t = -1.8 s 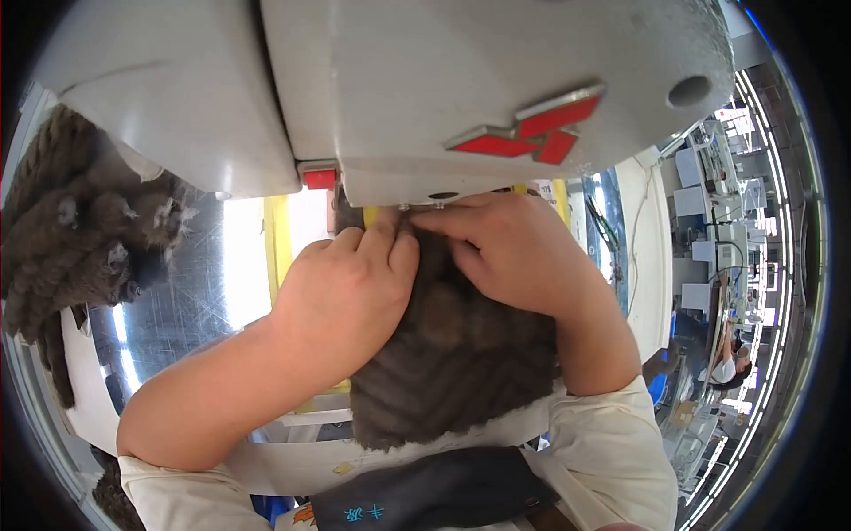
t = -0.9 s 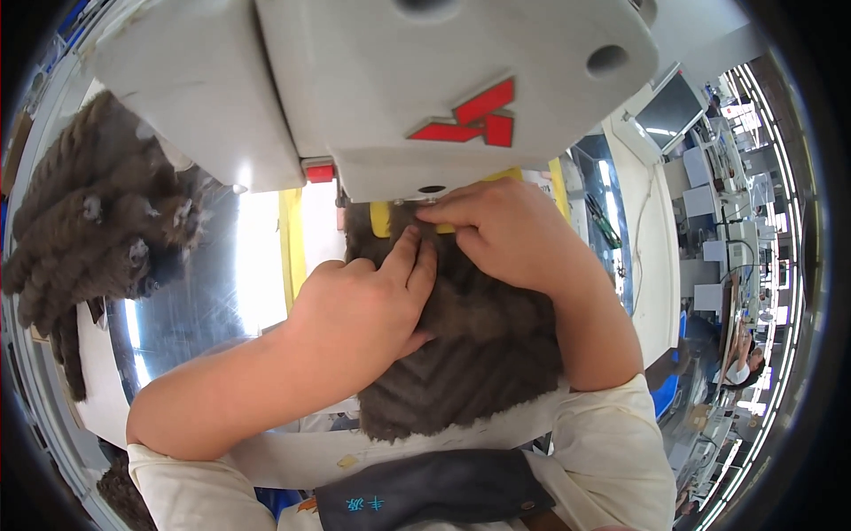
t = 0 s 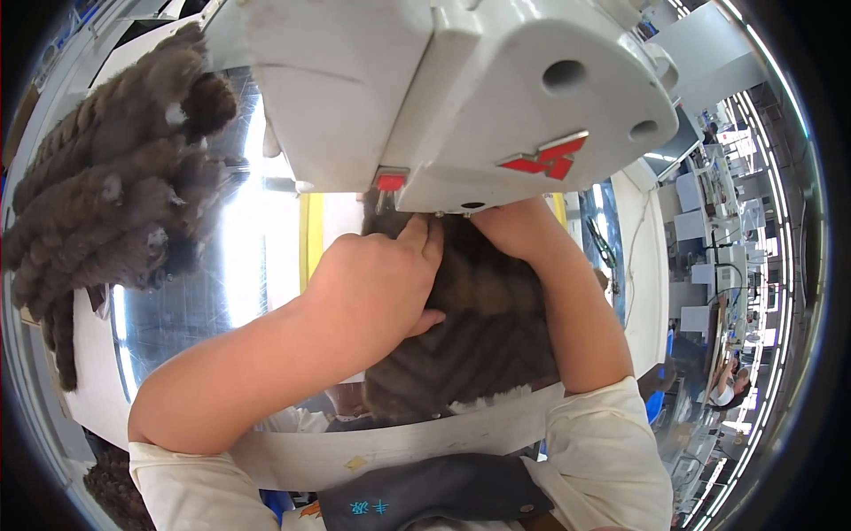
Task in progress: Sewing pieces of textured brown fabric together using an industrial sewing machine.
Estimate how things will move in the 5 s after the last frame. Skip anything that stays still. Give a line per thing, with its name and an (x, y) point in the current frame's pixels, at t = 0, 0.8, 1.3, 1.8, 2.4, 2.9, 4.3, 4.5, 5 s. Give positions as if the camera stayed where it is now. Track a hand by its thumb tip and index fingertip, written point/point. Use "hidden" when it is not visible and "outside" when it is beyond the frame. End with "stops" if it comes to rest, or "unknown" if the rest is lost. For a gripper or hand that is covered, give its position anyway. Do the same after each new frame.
brown fur fabric panel: (463, 325) (447, 330) (446, 334) (437, 350) (427, 368) (428, 354) (419, 301) stops
brown stuffed fur strip: (479, 285) (466, 303) (468, 309) (442, 328) (410, 308) (430, 314) (441, 482) (447, 466) (453, 433)
left hand: (429, 316)/(423, 225) (400, 318)/(404, 207) (400, 324)/(403, 218) (377, 354)/(403, 247) (366, 352)/(386, 248) (380, 342)/(395, 241) (458, 516)/(449, 518) (489, 525)/(501, 519) (504, 493)/(487, 472)
right hand: (467, 196)/(456, 171) (456, 243)/(425, 229) (454, 251)/(426, 237) (445, 292)/(446, 284) (416, 328)/(436, 293) (452, 323)/(451, 302) (505, 483)/(492, 461) (467, 479)/(455, 473) (450, 471)/(455, 469)

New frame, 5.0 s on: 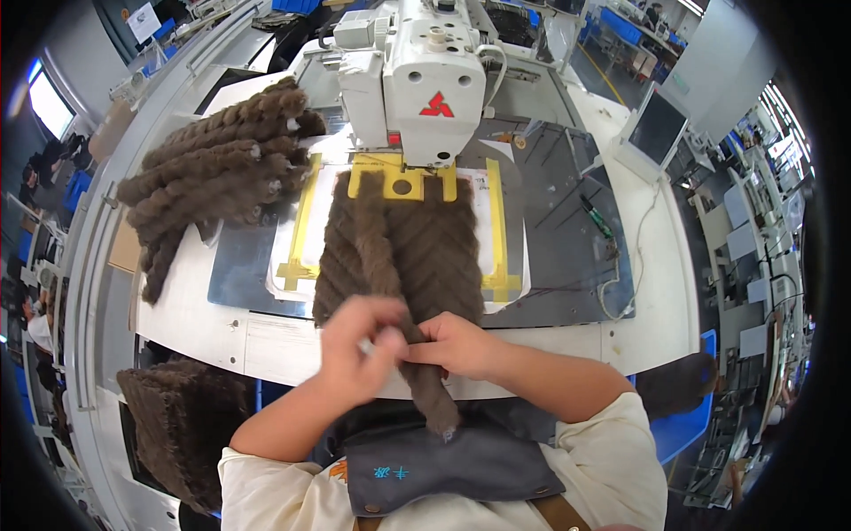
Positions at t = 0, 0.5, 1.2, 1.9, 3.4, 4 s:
brown stuffed fur strip: (386, 285) (391, 296) (367, 267) (427, 233) (421, 231) (436, 250)
green thread snips: (597, 218) (597, 218) (597, 218) (597, 218) (505, 221) (501, 244)
left hand: (409, 334)/(399, 310) (413, 324)/(416, 298) (428, 308)/(410, 261) (452, 252)/(455, 238) (440, 242)/(442, 224) (441, 254)/(451, 236)
right hand: (397, 351)/(408, 364) (417, 387)/(429, 387) (469, 365)/(491, 358) (480, 245)/(485, 232) (517, 213)/(524, 209) (504, 236)/(514, 226)

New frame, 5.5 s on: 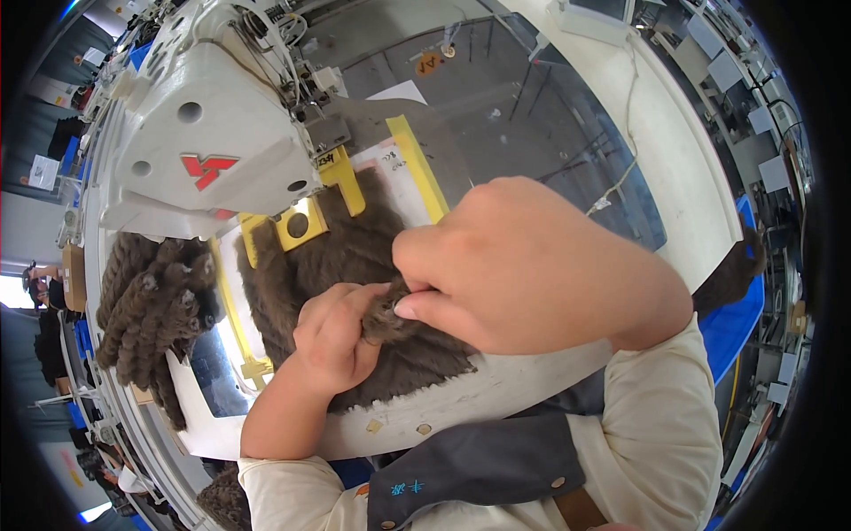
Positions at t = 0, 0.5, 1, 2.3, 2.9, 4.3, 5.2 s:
brown fur fabric panel: (343, 272) (343, 272) (343, 272) (343, 272) (343, 272) (331, 297) (321, 293)
brown stuffed fur strip: (372, 323) (373, 318) (375, 315) (359, 284) (382, 283) (353, 339) (346, 337)
green thread snips: (432, 292) (448, 283) (454, 286) hidden (486, 117) stops
left hand: (381, 314)/(380, 285) (377, 311)/(376, 282) (375, 309)/(375, 282) (364, 286)/(363, 267) (354, 270)/(356, 254) (330, 243)/(334, 226) (335, 242)/(335, 233)
right hand: (427, 303)/(460, 285) (433, 302)/(472, 286) (432, 306)/(470, 286) (430, 196)/(438, 160) (373, 219)/(380, 206) (346, 181)/(359, 164) (378, 208)/(358, 206)

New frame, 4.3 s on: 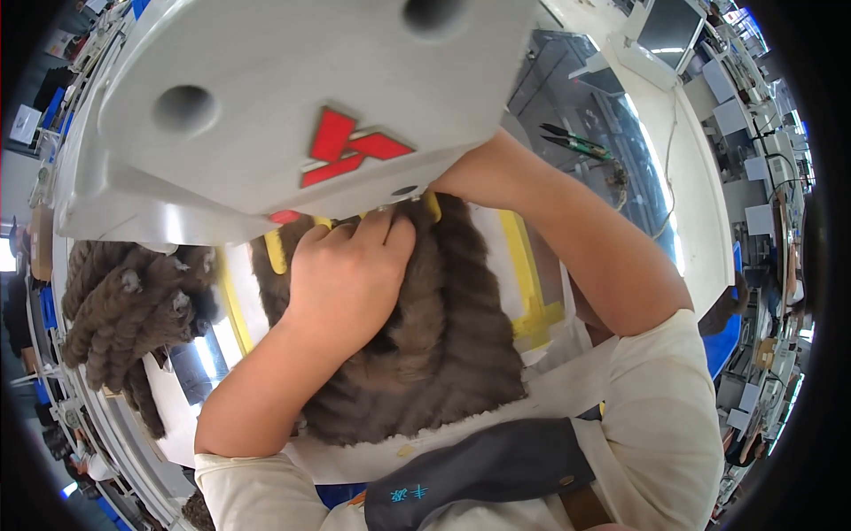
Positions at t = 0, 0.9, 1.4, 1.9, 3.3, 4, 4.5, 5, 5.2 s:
brown fur fabric panel: (412, 332) (405, 329) (423, 330) (429, 330) (350, 302) (349, 313) (352, 327) (358, 326) (364, 334)
brown stuffed fur strip: (402, 365) (399, 365) (396, 365) (395, 364) (347, 261) (332, 257) (322, 257) (314, 249) (311, 249)
left hand: (381, 251)/(390, 232) (387, 250)/(389, 240) (377, 252)/(385, 236) (378, 249)/(386, 229) (406, 281)/(410, 221) (403, 269)/(401, 218) (398, 269)/(397, 215) (386, 274)/(391, 220) (382, 280)/(390, 225)
right hand: (404, 177)/(417, 159) (449, 219)/(422, 212) (442, 218)/(438, 218) (448, 211)/(415, 204) (464, 162)/(445, 152) (463, 173)/(442, 160) (465, 215)/(428, 210) (457, 224)/(428, 221) (454, 234)/(428, 228)

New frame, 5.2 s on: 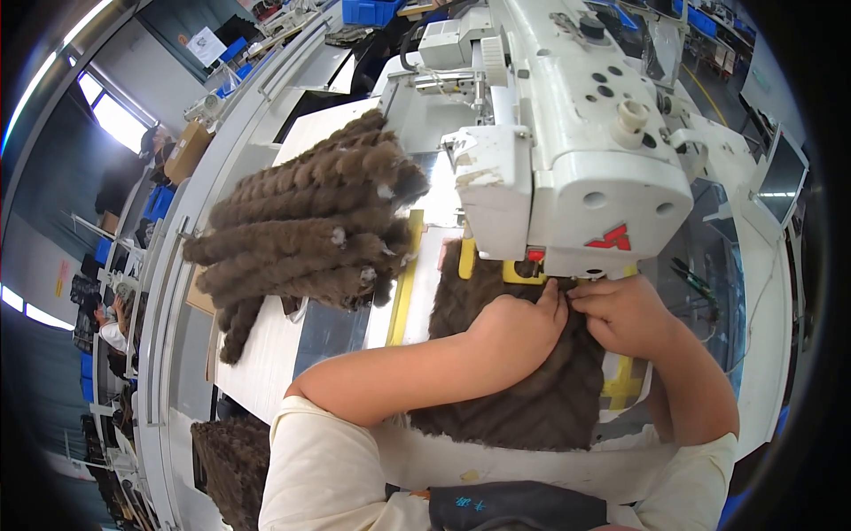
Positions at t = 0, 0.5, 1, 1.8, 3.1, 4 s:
brown fur fabric panel: (519, 358) (524, 378) (524, 378) (586, 375) hidden (737, 456)
brown stuffed fur strip: (489, 289) (532, 391) (519, 392) (594, 382) hidden hidden
left hand: (530, 334)/(553, 296) (523, 348)/(557, 311) (512, 342)/(547, 308) (569, 401)/(563, 372) (551, 384)/(563, 347) (544, 376)/(561, 341)
right hand: (593, 319)/(577, 309) (585, 332)/(585, 328) (580, 332)/(582, 332) (631, 345)/(632, 334) unknown

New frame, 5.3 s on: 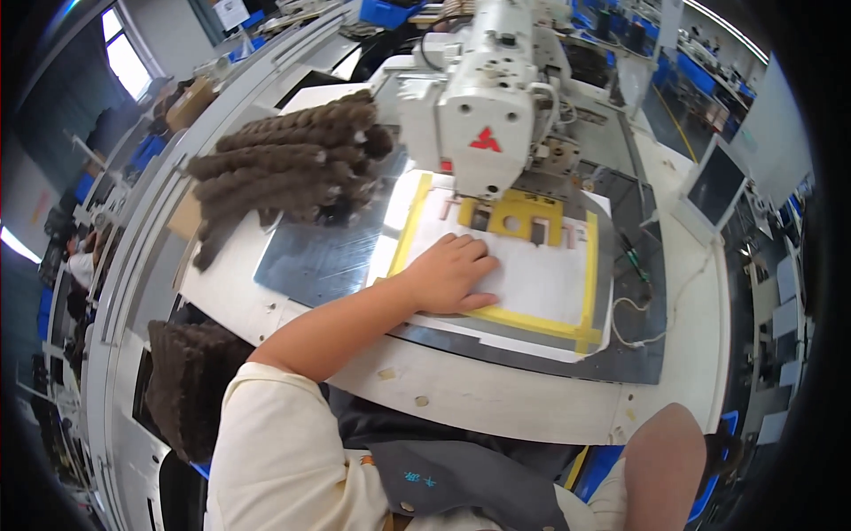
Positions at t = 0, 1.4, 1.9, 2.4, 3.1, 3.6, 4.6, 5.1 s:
brown fur panel with black tabs: hidden (195, 386) (202, 388) (169, 336) (521, 329) (517, 380) (479, 351) (481, 347)
left hand: (489, 299)/(490, 266) (151, 356)/(146, 366) (161, 358)/(152, 369) (123, 275)/(100, 296) (442, 302)/(397, 232) (390, 416)/(394, 302) (417, 293)/(410, 279) (452, 284)/(460, 211)

